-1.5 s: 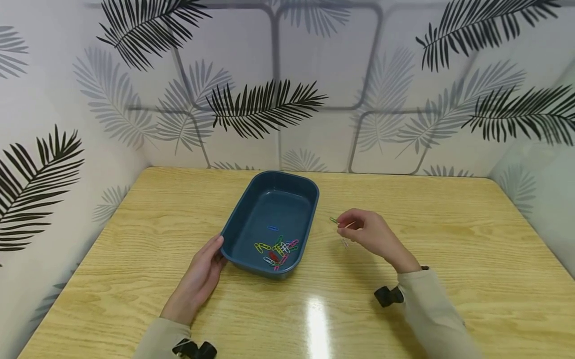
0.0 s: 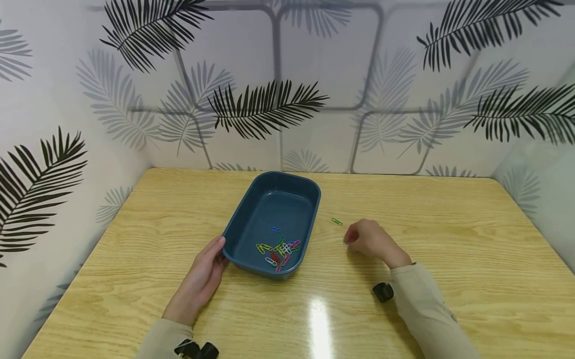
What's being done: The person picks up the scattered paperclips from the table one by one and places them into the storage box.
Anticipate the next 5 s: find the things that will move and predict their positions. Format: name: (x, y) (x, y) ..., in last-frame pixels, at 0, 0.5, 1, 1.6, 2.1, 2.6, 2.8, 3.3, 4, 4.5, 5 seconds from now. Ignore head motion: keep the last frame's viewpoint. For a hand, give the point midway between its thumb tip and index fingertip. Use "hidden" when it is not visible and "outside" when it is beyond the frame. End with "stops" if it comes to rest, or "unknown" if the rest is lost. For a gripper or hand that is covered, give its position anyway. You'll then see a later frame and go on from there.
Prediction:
white paperclip: hidden (349, 237) (347, 235) (334, 230) (305, 224) (294, 225) (294, 225) (295, 227) hidden hidden hidden
right hand: (344, 240) (347, 233) (344, 230) (333, 225) (306, 219) (296, 220) (296, 220) (296, 221) (297, 220) (315, 204) (328, 203)

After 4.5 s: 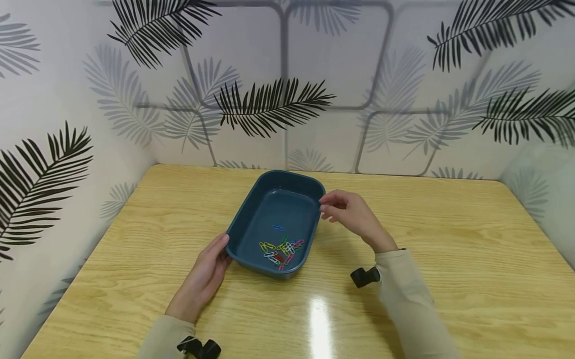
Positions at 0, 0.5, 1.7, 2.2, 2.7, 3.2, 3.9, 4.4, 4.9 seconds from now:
green paperclip: (341, 221) (341, 221) hidden hidden (331, 220) (336, 226) (311, 228) (296, 238) (294, 238)
right hand: (319, 204) (332, 203) (338, 215) (337, 219) (330, 215) (335, 217) (314, 220) (299, 232) (298, 233)

